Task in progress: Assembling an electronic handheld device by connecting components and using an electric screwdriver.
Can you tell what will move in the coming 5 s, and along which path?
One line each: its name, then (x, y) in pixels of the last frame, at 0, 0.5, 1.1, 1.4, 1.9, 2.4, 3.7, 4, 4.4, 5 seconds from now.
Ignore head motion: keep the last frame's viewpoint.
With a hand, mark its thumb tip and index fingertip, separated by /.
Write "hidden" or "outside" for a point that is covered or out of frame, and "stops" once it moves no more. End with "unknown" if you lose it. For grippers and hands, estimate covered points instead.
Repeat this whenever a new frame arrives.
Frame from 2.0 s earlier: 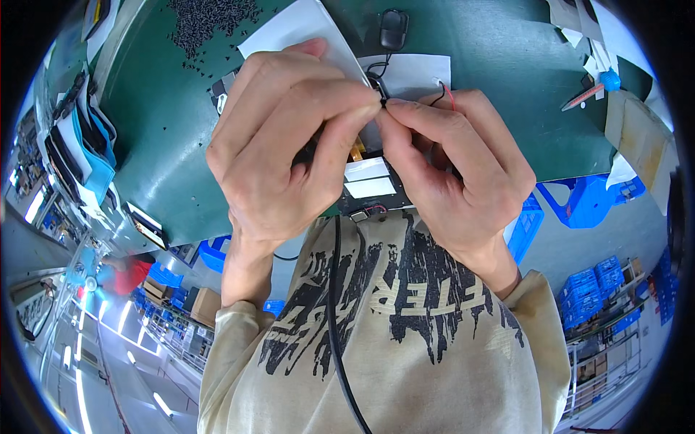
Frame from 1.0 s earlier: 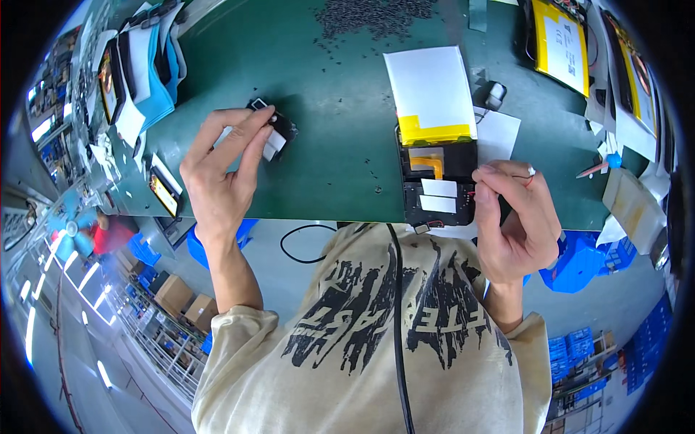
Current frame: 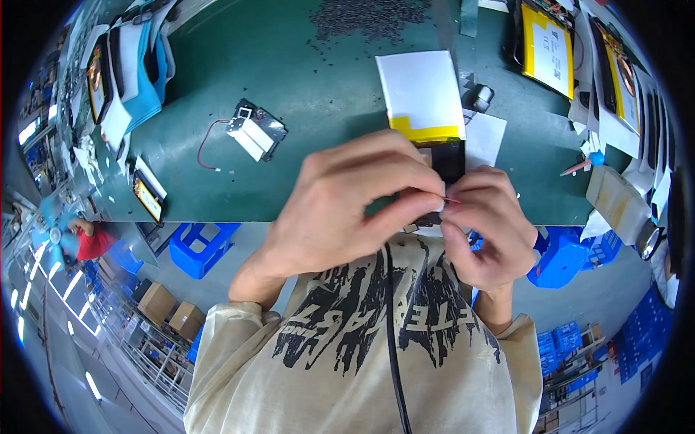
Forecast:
black circuit board with white strips and red lead: (256, 130) (256, 130) (256, 130) (256, 130) (258, 133) (260, 135) (258, 135) (262, 139) (265, 165) (267, 164)
left hand: (426, 200)/(430, 188) (429, 195)/(438, 184) (427, 156)/(454, 94) (416, 154)/(435, 86) (269, 123)/(268, 94) (240, 131)/(236, 116) (237, 135)/(236, 113) (239, 138)/(240, 120) (243, 163)/(238, 151) (232, 158)/(231, 148)
right hand: (438, 218)/(447, 212) (449, 194)/(461, 185) (439, 202)/(448, 200) (430, 191)/(436, 190) (437, 194)/(444, 192) (435, 191)/(442, 190) (433, 187)/(439, 185) unknown

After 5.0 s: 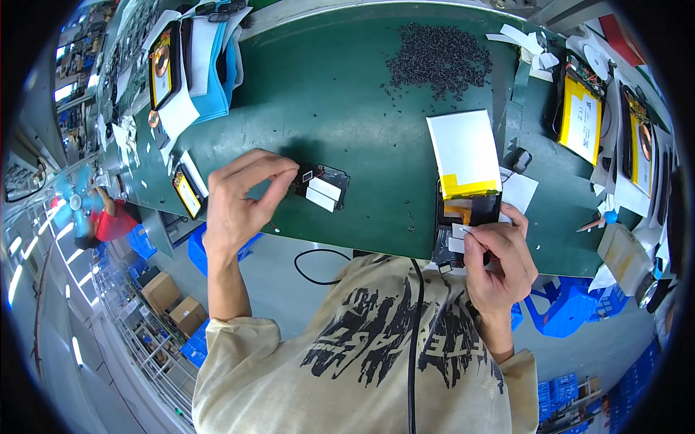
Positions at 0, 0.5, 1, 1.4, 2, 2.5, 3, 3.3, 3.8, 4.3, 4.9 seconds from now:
black handheld device with yellow-edged battery: (469, 195) (469, 195) (469, 195) (469, 195) (469, 195) (469, 195) (478, 189) (473, 165) (463, 177) (465, 185) (467, 192)
left hand: (290, 176)/(291, 166) (344, 89)/(358, 71) (467, 245)/(482, 229) (469, 254)/(482, 236) (475, 253)/(483, 239) (460, 214)/(484, 158) (430, 191)/(451, 151) (432, 191)/(448, 146) (433, 193)/(440, 143) (452, 203)/(460, 151) (453, 232)/(464, 176)
right hand: (469, 233)/(475, 233) (484, 232)/(494, 229) (476, 243)/(493, 238) (474, 246)/(492, 237) (474, 255)/(494, 243) (485, 219)/(496, 219) (494, 205)/(504, 207) (500, 203)/(511, 205) (508, 209)/(518, 214) (508, 207)/(518, 210) (510, 216)/(523, 208)

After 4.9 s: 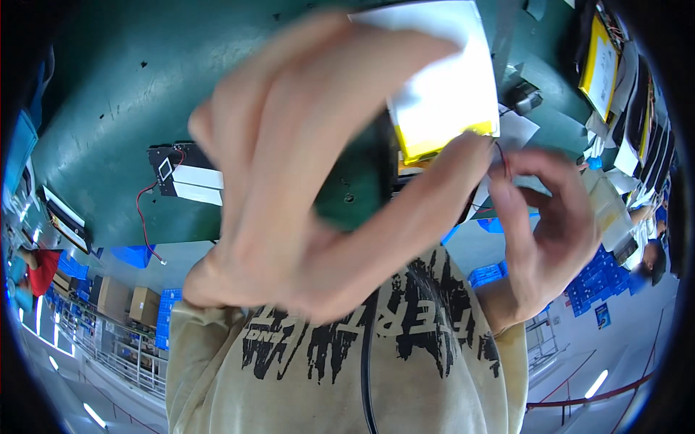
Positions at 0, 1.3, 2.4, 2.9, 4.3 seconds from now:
black handheld device with yellow-edged battery: (440, 141) (417, 130) stops
left hand: (416, 200)/(451, 128) (370, 167)/(367, 138) (367, 167)/(374, 144) (368, 169)/(376, 150) (367, 170)/(378, 145)
right hand: (497, 169)/(513, 157) (451, 168)/(460, 162) (449, 163)/(465, 160) (447, 163)/(467, 171) (449, 166)/(465, 162)

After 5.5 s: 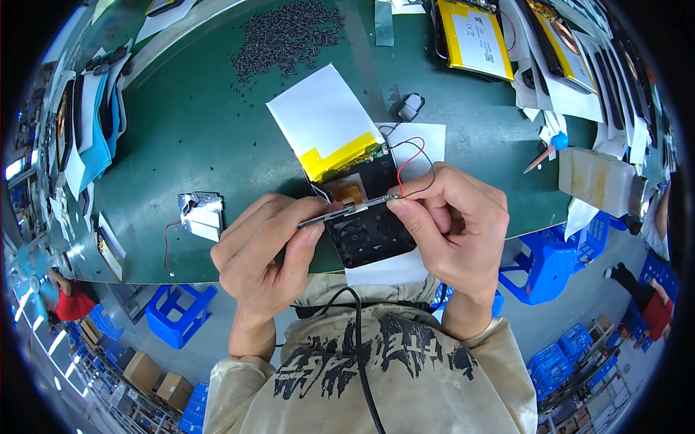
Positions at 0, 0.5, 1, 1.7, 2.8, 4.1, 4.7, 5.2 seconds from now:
black handheld device with yellow-edged battery: (347, 179) (347, 179) (304, 200) (285, 190) (350, 161) stops
black circuit board with white strips and wires: (350, 210) (350, 207) (304, 155) (286, 108) (357, 196) (354, 195) stops
left hand: (323, 220)/(316, 202) (313, 216)/(307, 199) (236, 176)/(237, 146) (209, 151)/(206, 123) (318, 214)/(316, 194) (327, 214)/(321, 196) (325, 211)/(322, 192) (324, 213)/(319, 187)
right hand: (395, 201)/(403, 195) (417, 252)/(418, 234) (400, 247)/(419, 229) (421, 245)/(441, 221) (409, 185)/(410, 159) unknown

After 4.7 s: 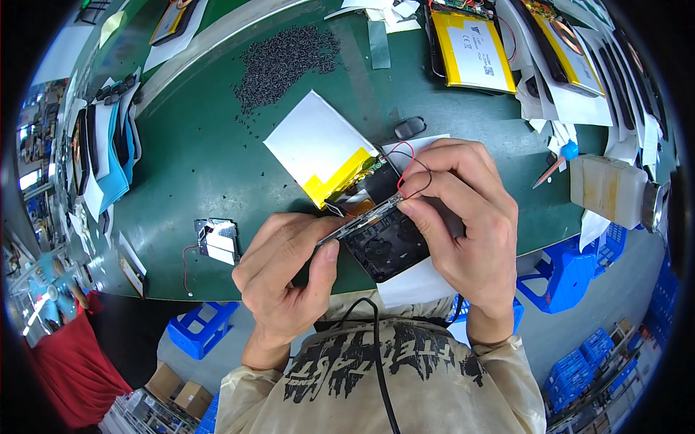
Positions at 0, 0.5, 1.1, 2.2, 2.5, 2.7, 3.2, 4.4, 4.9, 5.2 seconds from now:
black circuit board with white strips and wires: (361, 219) (358, 217) (385, 207) (393, 207) (392, 198) (406, 203) (379, 214) (394, 240) stops
black circuit board with white strips and red lead: (218, 241) (218, 241) (218, 241) (53, 195) hidden hidden hidden hidden hidden hidden
white paper sheet: (418, 280) (418, 280) (418, 280) (418, 280) (418, 280) (418, 280) (418, 280) (418, 280) (418, 280) (438, 221)
left hand: (333, 237)/(329, 219) (331, 239)/(325, 215) (222, 284)/(185, 225) (56, 191)/(53, 192) (75, 173)/(74, 182) (86, 159)/(78, 171) (41, 244)/(39, 227) (382, 276)/(364, 244) (315, 201)/(280, 121) (316, 198)/(294, 116)
right hand: (409, 206)/(419, 193) (407, 203)/(417, 189) (421, 203)/(429, 192) (429, 195)/(435, 190) (426, 186)/(429, 179) (437, 192)/(437, 187) (413, 206)/(420, 194) (432, 247)/(447, 223) (466, 269)/(483, 274) (446, 287)/(461, 275)

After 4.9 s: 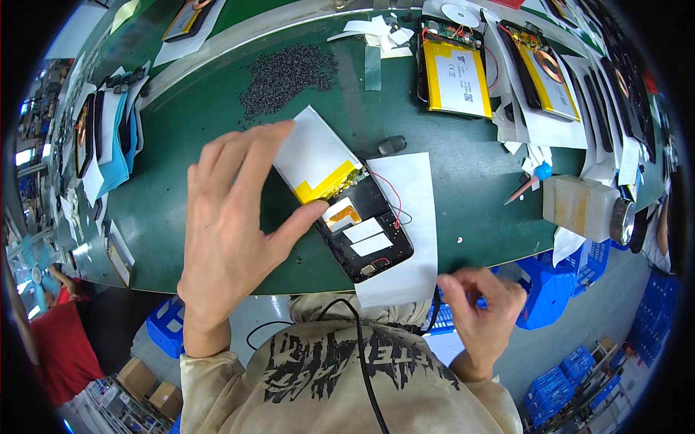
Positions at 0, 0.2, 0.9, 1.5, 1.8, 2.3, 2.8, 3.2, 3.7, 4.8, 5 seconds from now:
black handheld device with yellow-edged battery: (343, 201) (345, 200) (358, 221) (358, 221) (265, 196) (62, 156) (325, 182) (325, 173) (178, 8) outside outside
white paper sheet: (413, 230) (416, 232) (419, 242) (421, 242) (402, 274) (359, 200) (385, 208) (330, 255) (181, 47) (173, 24) (173, 24)
left hand: (303, 205)/(279, 129) (304, 202)/(292, 127) (361, 283)/(364, 245) (361, 282)/(366, 216) (251, 348)/(162, 139) unknown
right hand: (440, 277)/(457, 283) (421, 294)/(436, 283) (418, 306)/(430, 298) (421, 293)/(441, 285) (433, 280)/(455, 277) (415, 199)/(424, 173) (373, 211)/(396, 151) (343, 231)/(407, 124) (385, 195)/(393, 177) (353, 202)/(359, 192) (333, 208)/(337, 199)

